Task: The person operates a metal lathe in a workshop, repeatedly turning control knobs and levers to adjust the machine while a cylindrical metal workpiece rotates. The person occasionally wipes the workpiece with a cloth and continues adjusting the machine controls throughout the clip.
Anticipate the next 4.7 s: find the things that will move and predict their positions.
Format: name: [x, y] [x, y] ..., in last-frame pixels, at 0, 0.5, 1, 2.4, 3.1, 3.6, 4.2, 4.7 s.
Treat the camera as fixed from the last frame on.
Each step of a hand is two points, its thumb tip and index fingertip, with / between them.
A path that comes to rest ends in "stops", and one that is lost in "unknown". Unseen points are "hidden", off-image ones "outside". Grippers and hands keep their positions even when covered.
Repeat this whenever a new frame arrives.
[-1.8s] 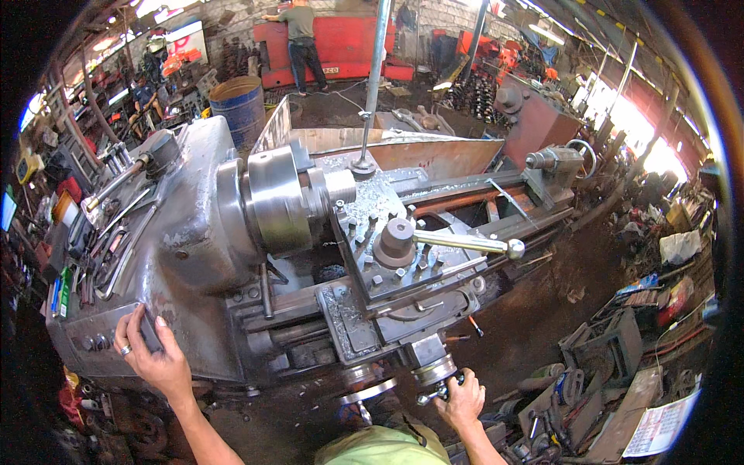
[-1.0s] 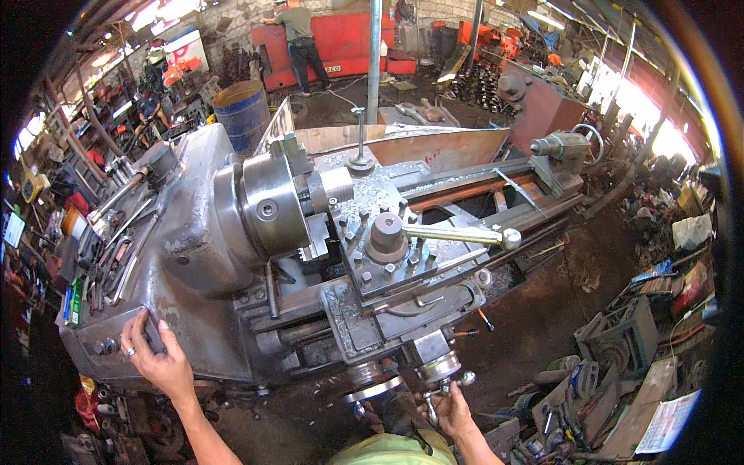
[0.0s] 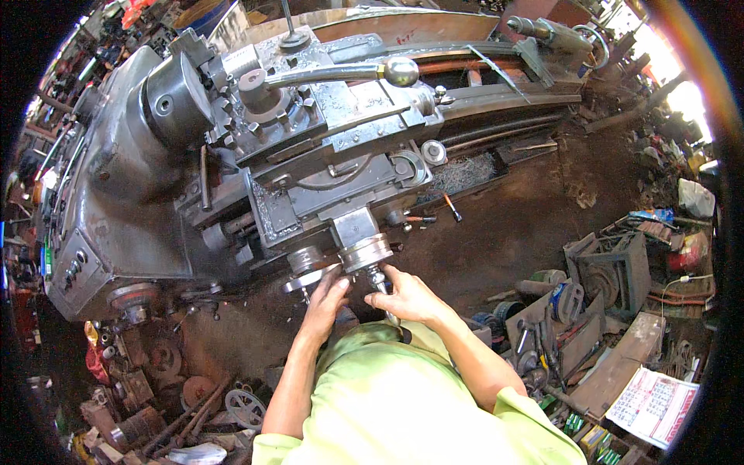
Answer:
orange and black control lever: [452, 208] [452, 208] [452, 208] [454, 212] [450, 204] [452, 166] stops
left hand: [342, 279]/[340, 266] [350, 267]/[355, 260] [341, 279]/[343, 266] [321, 325]/[310, 322] [324, 380]/[318, 383] [316, 366]/[307, 370] stops
right hand: [369, 300]/[381, 276] [366, 298]/[382, 283] [368, 302]/[380, 312] [446, 224]/[456, 221] [443, 209]/[450, 211] [445, 168]/[456, 168] [451, 173]/[453, 171] [449, 173]/[456, 168]

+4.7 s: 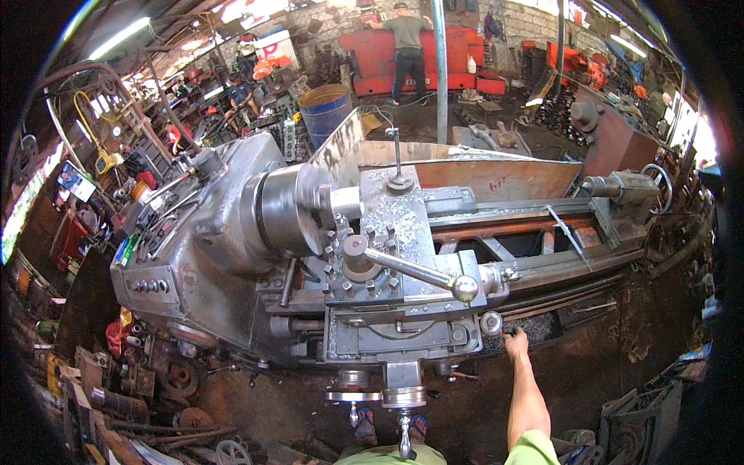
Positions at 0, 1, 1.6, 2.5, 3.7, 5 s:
chrome cross-slide crank with dial: [405, 417] [415, 415] [429, 414] [434, 413] [430, 414] hidden
left hand: [318, 460]/[310, 460] [241, 368]/[236, 357] [175, 279]/[163, 265] [180, 285]/[171, 272] [175, 285]/[170, 275] [186, 274]/[173, 265]
right hand: [505, 334]/[513, 329] [399, 428]/[417, 420] [411, 425]/[430, 417] [423, 427]/[430, 419] [423, 427]/[436, 433] [478, 382]/[478, 386]

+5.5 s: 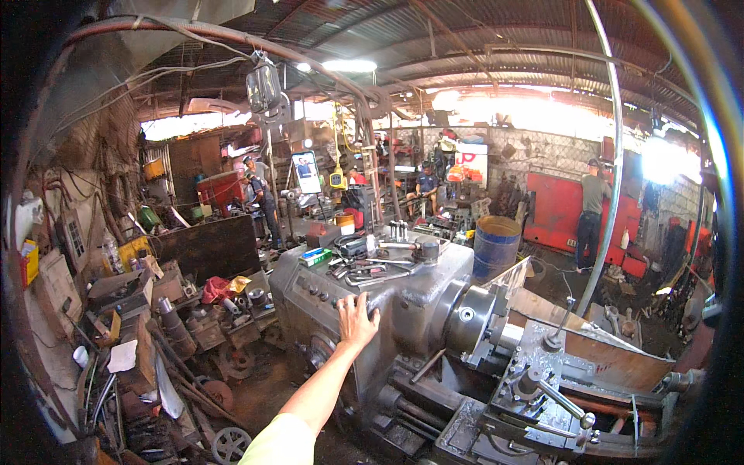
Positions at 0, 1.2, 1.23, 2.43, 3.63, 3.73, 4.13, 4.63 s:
left hand: [376, 311]/[365, 293] [365, 311]/[351, 291] [365, 311]/[348, 292] [356, 303]/[349, 284] [363, 313]/[360, 291] [364, 313]/[361, 293] [366, 316]/[365, 297] [366, 317]/[366, 299]
right hand: outside outside outside [588, 426]/[582, 431] outside outside outside outside

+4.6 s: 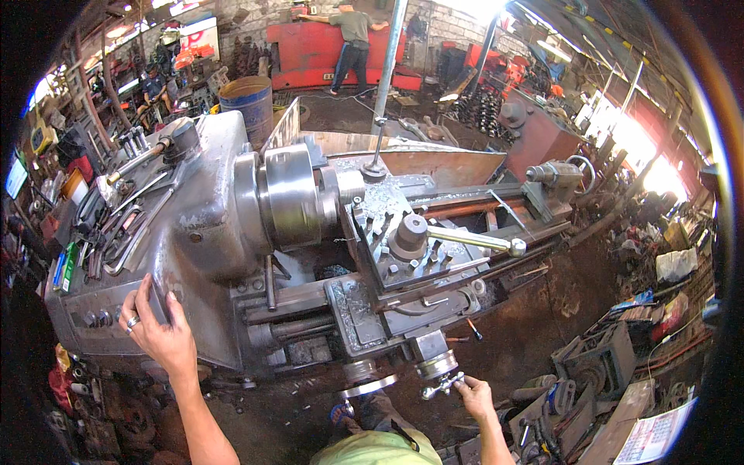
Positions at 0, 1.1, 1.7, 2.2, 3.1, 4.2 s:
left hand: [165, 297]/[146, 276] [167, 301]/[148, 281] [165, 301]/[147, 282] [164, 299]/[147, 280] [409, 383]/[405, 380] [397, 397]/[395, 393]
right hand: [457, 384]/[459, 378] [434, 392]/[450, 378] [431, 393]/[446, 381] [439, 387]/[425, 391] [436, 399]/[436, 390] [444, 405]/[453, 416]

